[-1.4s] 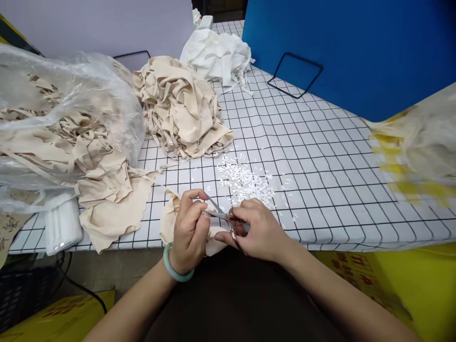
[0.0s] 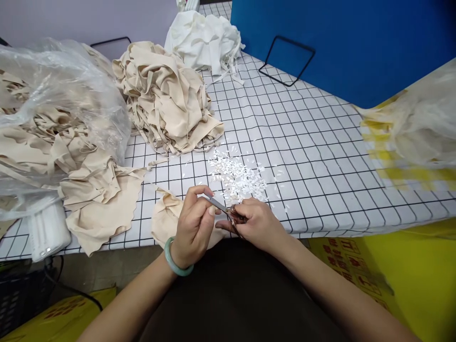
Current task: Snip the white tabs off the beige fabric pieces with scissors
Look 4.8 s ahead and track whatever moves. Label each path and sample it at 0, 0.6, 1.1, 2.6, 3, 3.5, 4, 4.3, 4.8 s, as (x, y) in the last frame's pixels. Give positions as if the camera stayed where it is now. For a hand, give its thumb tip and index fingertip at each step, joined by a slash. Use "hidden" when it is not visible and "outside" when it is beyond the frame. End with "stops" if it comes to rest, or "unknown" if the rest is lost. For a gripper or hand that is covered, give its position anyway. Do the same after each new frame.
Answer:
metal scissors: (227, 211) (236, 198) (188, 179) (210, 217) (210, 219) (220, 219) (253, 209) (214, 226) (164, 57)
beige fabric piece: (172, 219) (187, 225) (183, 228) (199, 236) (201, 240) (203, 240) (207, 236) (190, 226) (155, 94)
left hand: (211, 207)/(221, 215) (150, 197)/(161, 190) (145, 213)/(145, 223) (183, 214)/(196, 221) (188, 219)/(198, 226) (198, 218)/(210, 228) (198, 204)/(203, 213) (179, 242)/(172, 213) (133, 103)/(132, 90)
right hand: (215, 221)/(244, 227) (219, 211)/(231, 207) (166, 199)/(175, 193) (195, 237)/(223, 231) (196, 239)/(224, 235) (205, 233)/(233, 235) (232, 221)/(243, 216) (211, 239)/(211, 219) (153, 99)/(166, 95)

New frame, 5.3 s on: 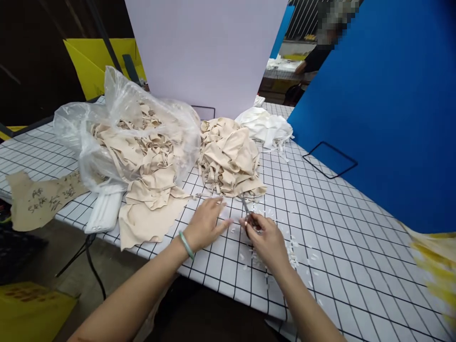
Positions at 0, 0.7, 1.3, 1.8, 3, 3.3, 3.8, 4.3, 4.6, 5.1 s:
metal scissors: (248, 214) (216, 232) (228, 228) (258, 219) (231, 239) (245, 257) (249, 265) (249, 264) (253, 265) (261, 270)
beige fabric piece: (152, 188) (173, 206) (176, 205) (183, 206) (202, 252) (208, 240) (209, 233) (210, 232) stops
left hand: (228, 214)/(227, 202) (186, 241)/(194, 235) (212, 236)/(201, 237) (221, 228)/(217, 227) (225, 232)/(230, 248) (231, 238)/(235, 257) (241, 248)/(240, 270) (245, 252)/(248, 272) (248, 253)/(252, 271) (261, 256)/(261, 274)
right hand: (240, 220)/(244, 222) (206, 243)/(216, 234) (213, 240)/(225, 233) (228, 224)/(241, 218) (213, 252)/(220, 244) (235, 275)/(247, 266) (240, 283)/(260, 286) (240, 280)/(261, 289) (245, 278)/(267, 292) (256, 278)/(276, 300)

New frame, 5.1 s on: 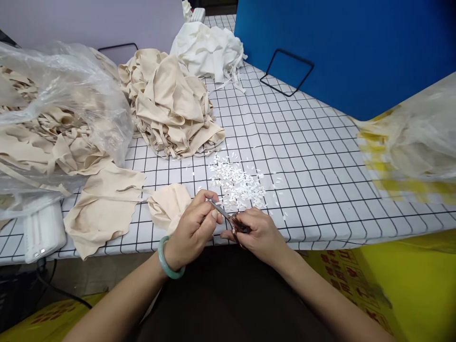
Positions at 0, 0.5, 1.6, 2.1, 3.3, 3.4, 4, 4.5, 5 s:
metal scissors: (228, 218) (245, 210) (234, 198) (217, 231) (215, 195) (215, 196) (199, 203) (208, 218) (205, 226)
beige fabric piece: (171, 206) (174, 212) (184, 218) (183, 227) (171, 219) (169, 217) (171, 243) (163, 229) (160, 220)
left hand: (217, 210)/(222, 225) (188, 221)/(191, 229) (136, 200)/(146, 195) (150, 201)/(158, 194) (180, 233)/(191, 232) (178, 234)/(198, 235) (166, 227)/(180, 227) (175, 217)/(189, 229) (184, 225)/(194, 238)
right hand: (224, 227)/(245, 236) (227, 228)/(230, 217) (203, 211)/(220, 202) (208, 248)/(211, 240) (186, 206)/(203, 197) (184, 207)/(201, 197) (172, 222)/(184, 211) (191, 242)/(208, 227) (189, 251)/(214, 240)

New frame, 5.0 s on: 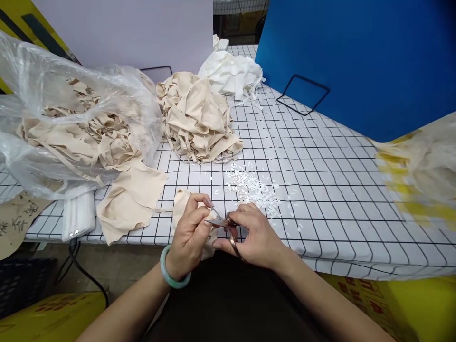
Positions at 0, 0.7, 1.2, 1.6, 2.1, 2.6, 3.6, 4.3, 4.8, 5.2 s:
metal scissors: (224, 222) (232, 223) (257, 217) (211, 227) (201, 62) (185, 162) (204, 173) (189, 203) (211, 182) (211, 197)
beige fabric piece: (187, 211) (188, 209) (200, 209) (198, 225) (182, 83) (175, 101) hidden hidden hidden hidden
beige fabric piece: (131, 199) (131, 199) (131, 199) (131, 199) (131, 199) (121, 208) (164, 215) (158, 225) (187, 227) (184, 229)
left hand: (209, 216)/(216, 230) (219, 218)/(229, 232) (237, 215)/(239, 229) (195, 242)/(200, 221) (177, 99)/(182, 86) (165, 182)/(164, 173) (171, 189)/(174, 196) (175, 196)/(172, 211) (190, 196)/(197, 212) (186, 190)/(197, 202)
right hand: (210, 242)/(232, 237) (217, 237)/(240, 240) (243, 225)/(261, 228) (212, 240)/(208, 222) (192, 89)/(198, 79) (177, 166)/(183, 160) (187, 185)/(190, 181) (179, 210)/(186, 200) (189, 197)/(195, 198) (190, 213)/(200, 207)

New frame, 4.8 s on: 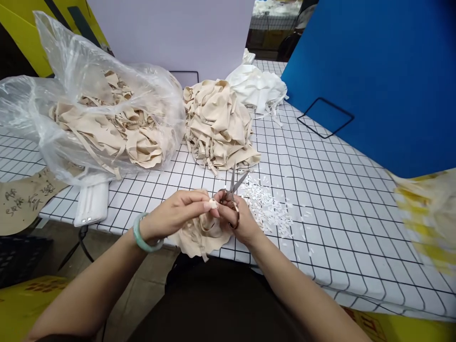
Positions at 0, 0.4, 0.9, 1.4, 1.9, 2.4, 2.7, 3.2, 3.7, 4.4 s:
metal scissors: (232, 191) (229, 206) (249, 228) (250, 227) (255, 227) (289, 225) (266, 216) (222, 212) (239, 207) (229, 202)
beige fabric piece: (202, 233) (200, 234) (189, 217) (190, 216) (194, 217) (200, 218) (197, 215) (205, 216) stops
left hand: (215, 203)/(218, 220) (210, 196)/(218, 210) (235, 213)/(242, 226) (239, 215)/(243, 230) (246, 217)/(254, 229) (252, 200)/(248, 214) (196, 174)/(195, 174) (201, 211)/(194, 212) (199, 195)/(197, 201) (217, 243)/(212, 244)
right hand: (209, 203)/(212, 204) (208, 219)/(215, 214) (233, 244)/(258, 245) (232, 242)/(258, 246) (239, 238)/(261, 247) (265, 228)/(273, 233) (244, 220)/(253, 216) (216, 220)/(221, 220) (222, 213)/(229, 210) (217, 215)/(216, 208)

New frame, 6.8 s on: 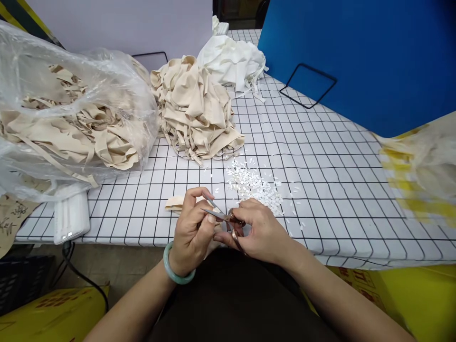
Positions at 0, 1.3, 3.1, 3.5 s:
metal scissors: (228, 219) (203, 189) hidden hidden
beige fabric piece: (203, 233) (190, 194) hidden hidden
left hand: (212, 213)/(225, 224) (184, 189)/(190, 189) (188, 119)/(185, 113) (99, 141)/(100, 132)
right hand: (212, 234)/(242, 236) (205, 194)/(201, 190) (188, 143)/(176, 137) (105, 139)/(101, 139)

